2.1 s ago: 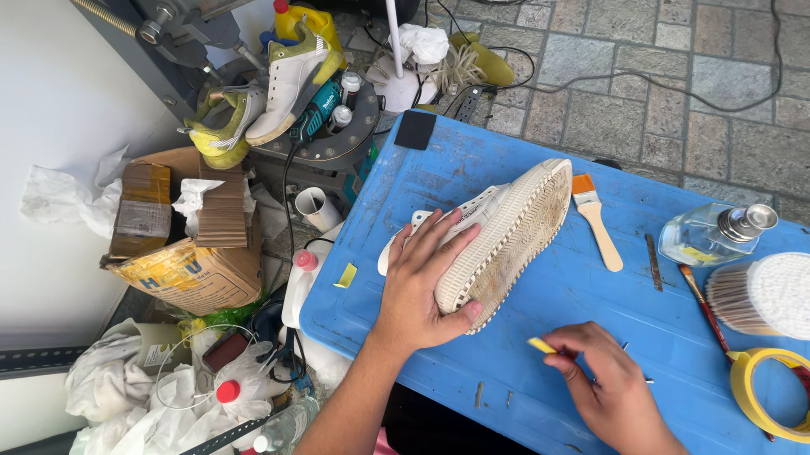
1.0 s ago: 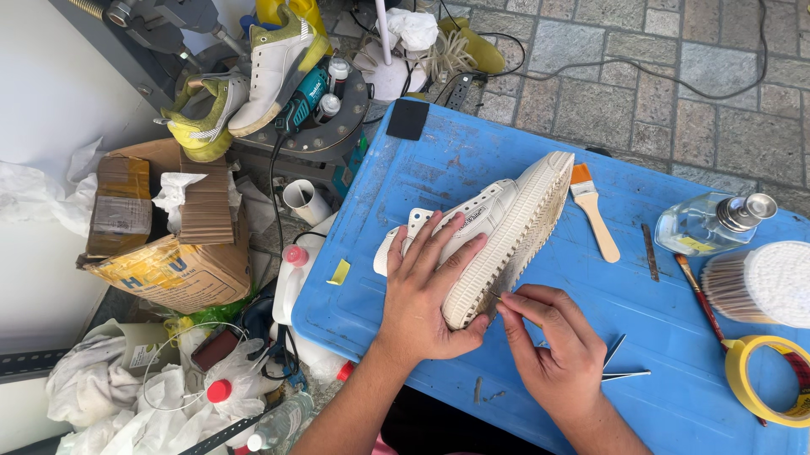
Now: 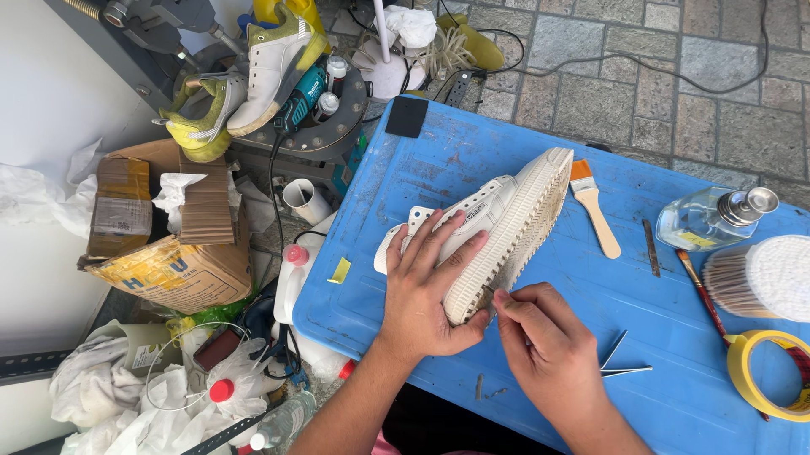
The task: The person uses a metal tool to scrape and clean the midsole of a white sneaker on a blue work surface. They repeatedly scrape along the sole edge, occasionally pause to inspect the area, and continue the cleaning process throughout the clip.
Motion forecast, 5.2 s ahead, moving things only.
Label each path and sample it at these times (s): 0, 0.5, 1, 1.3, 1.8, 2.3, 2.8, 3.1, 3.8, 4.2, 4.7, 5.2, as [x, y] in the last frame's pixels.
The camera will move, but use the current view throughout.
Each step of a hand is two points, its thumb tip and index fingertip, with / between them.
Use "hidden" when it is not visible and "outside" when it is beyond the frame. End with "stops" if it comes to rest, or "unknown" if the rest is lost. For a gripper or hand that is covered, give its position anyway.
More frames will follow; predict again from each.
white sneaker with ridged sole: [496, 231] [496, 233] [498, 231] [497, 236] [504, 238] [503, 234] [503, 236] [505, 234] [505, 234] [504, 233] [509, 243] [532, 249]
yellow-wrapped scraper blade: [513, 311] [515, 316] [526, 325] [522, 328] [519, 328] [515, 325] [517, 329] [522, 342] [515, 341] [535, 331] [588, 317] [588, 317]
left hand: [486, 315]/[483, 237] [485, 321]/[485, 241] [482, 321]/[487, 242] [482, 306]/[488, 245] [480, 304]/[492, 251] [480, 302]/[492, 251] [482, 301]/[496, 254] [482, 301]/[497, 251] [483, 300]/[497, 250] [480, 300]/[495, 250] [474, 376]/[509, 272] [540, 380]/[550, 281]
right hand: [500, 311]/[500, 300] [503, 312]/[508, 312] [502, 310]/[508, 300] [499, 316]/[500, 308] [504, 321]/[497, 329] [505, 317]/[492, 323] [502, 323]/[493, 327] [509, 316]/[496, 326] [509, 317]/[495, 325] [526, 321]/[517, 318] [615, 394]/[611, 334] [606, 369]/[600, 350]

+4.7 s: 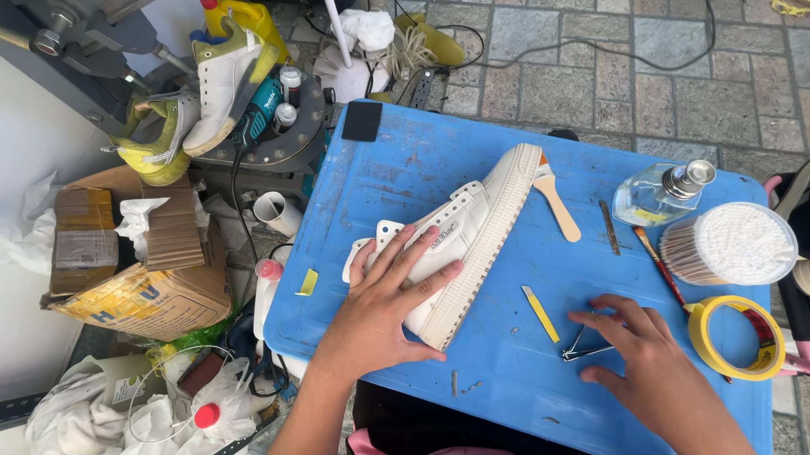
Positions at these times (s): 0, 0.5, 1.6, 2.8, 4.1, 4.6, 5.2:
white sneaker with ridged sole: [462, 240] [485, 244] [488, 242] [487, 241] [501, 242] stops
metal nail clipper: [582, 348] [576, 339] [557, 319] [566, 319] [562, 330] stops
left hand: [441, 375]/[463, 269] [506, 371]/[503, 274] [511, 372]/[510, 274] [509, 368]/[507, 274] [542, 367]/[525, 276] stops
right hand: [581, 375]/[572, 318] [567, 353]/[561, 335] [542, 320]/[544, 315] [542, 312]/[559, 297] [567, 342]/[557, 313] [565, 343]/[559, 314] [558, 335]/[552, 309]

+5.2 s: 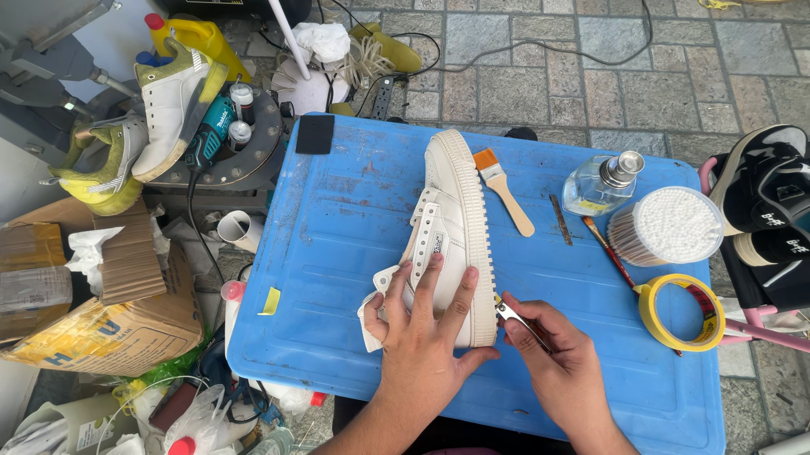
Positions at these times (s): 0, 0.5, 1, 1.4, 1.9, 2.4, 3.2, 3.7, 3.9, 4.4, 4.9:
metal nail clipper: [520, 324] [520, 320] [516, 313] [521, 312] [517, 327] [514, 317] [513, 310] stops
left hand: [497, 361]/[476, 276] [499, 363]/[473, 276] [490, 327]/[475, 272] [490, 320]/[482, 311] [486, 318]/[492, 296] [499, 302]/[509, 294] [506, 302]/[514, 293] [501, 300]/[511, 291] [503, 301]/[510, 291] [498, 302]/[496, 295] [497, 308]/[490, 305]
right hand: [511, 328]/[505, 303] [512, 324]/[509, 302] [516, 318]/[508, 300] [520, 320]/[519, 302] [512, 328]/[503, 305] [521, 318]/[504, 310] [513, 316]/[513, 312] [509, 313]/[503, 310] [509, 312]/[503, 313] [515, 312]/[500, 313] [516, 312]/[503, 311]

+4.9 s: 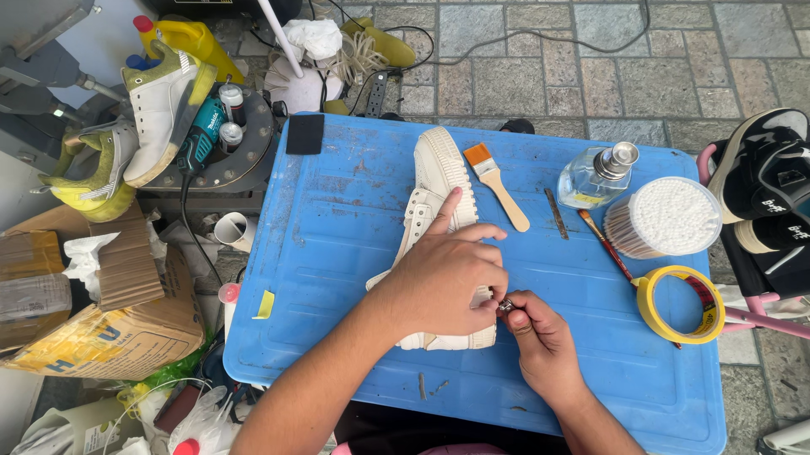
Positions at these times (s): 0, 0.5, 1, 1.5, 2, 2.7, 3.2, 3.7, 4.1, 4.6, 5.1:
left hand: [488, 309]/[481, 306] [502, 314]/[484, 308] [482, 289]/[482, 289] [492, 289]/[491, 293] [491, 287]/[491, 295] [485, 291]/[485, 293] stops
right hand: [510, 311]/[497, 310] [512, 308]/[501, 308] [512, 310]/[500, 311] [511, 311]/[501, 311] [502, 309]/[504, 314] [501, 308]/[496, 309] [517, 301]/[502, 305] [509, 310]/[498, 310] [501, 306]/[497, 307] [492, 308]/[505, 313] [498, 301]/[499, 312]

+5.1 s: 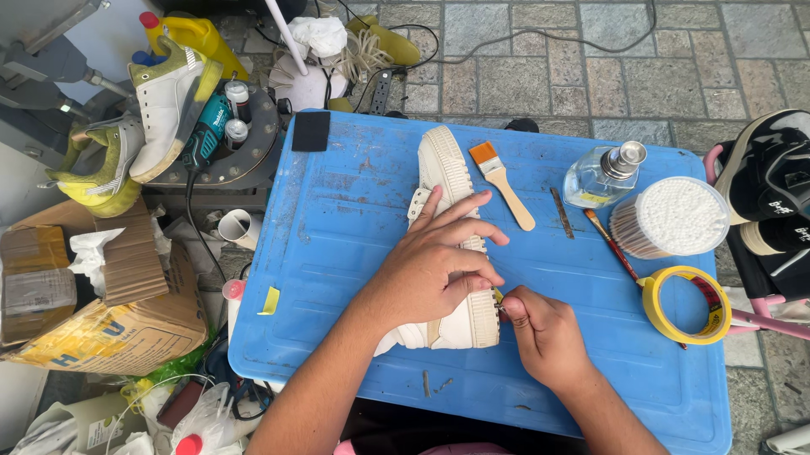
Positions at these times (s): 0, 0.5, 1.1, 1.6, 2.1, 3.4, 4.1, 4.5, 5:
white sneaker with ridged sole: [449, 238] [449, 238] [444, 239] [444, 239] [429, 240] [410, 235] [413, 236] stops
yellow-wrapped scraper blade: [499, 296] [499, 296] [499, 296] [499, 296] [499, 296] [433, 339] [432, 341] [426, 343] [429, 327]
metal nail clipper: [502, 307] [506, 311] [526, 306] [531, 296] [547, 280] stops
left hand: [493, 290]/[492, 291] [494, 308]/[485, 295] [488, 320]/[481, 313] [482, 303]/[480, 286] [470, 335]/[448, 257] [426, 337]/[427, 252] [436, 354]/[434, 256] [417, 377]/[435, 256] [414, 380]/[442, 261]
right hand: [506, 300]/[507, 311] [514, 296]/[504, 321] [540, 291]/[518, 320] [539, 291]/[537, 303] [504, 302]/[515, 281] [450, 320]/[442, 312] [450, 320]/[443, 319] [443, 321]/[439, 321] [441, 319]/[444, 324]

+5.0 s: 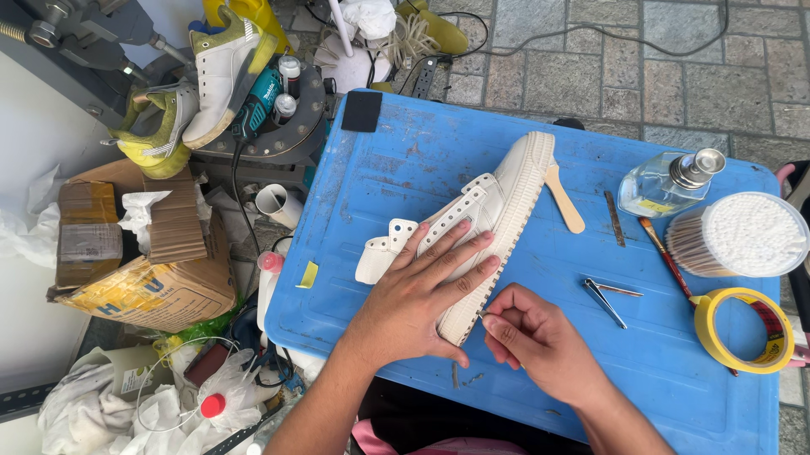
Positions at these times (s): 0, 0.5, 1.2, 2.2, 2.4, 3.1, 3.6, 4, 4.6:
yellow-wrapped scraper blade: [497, 329] [495, 321] [493, 339] [487, 326] [486, 326] [482, 318] [486, 319] [489, 320] [525, 320]
left hand: [457, 377]/[501, 261] [455, 376]/[501, 262] [455, 373]/[498, 260] [457, 370]/[494, 254] [456, 370]/[493, 252] [453, 367]/[481, 240] [453, 366]/[483, 243] [458, 371]/[484, 245] [473, 369]/[494, 252]
right hand: [488, 319]/[490, 324] [488, 317]/[489, 324] [488, 314]/[480, 323] [486, 310]/[479, 317] [487, 311]/[480, 317] [486, 304]/[480, 308] [504, 300]/[493, 303] [490, 319]/[492, 309] [513, 321]/[515, 311]

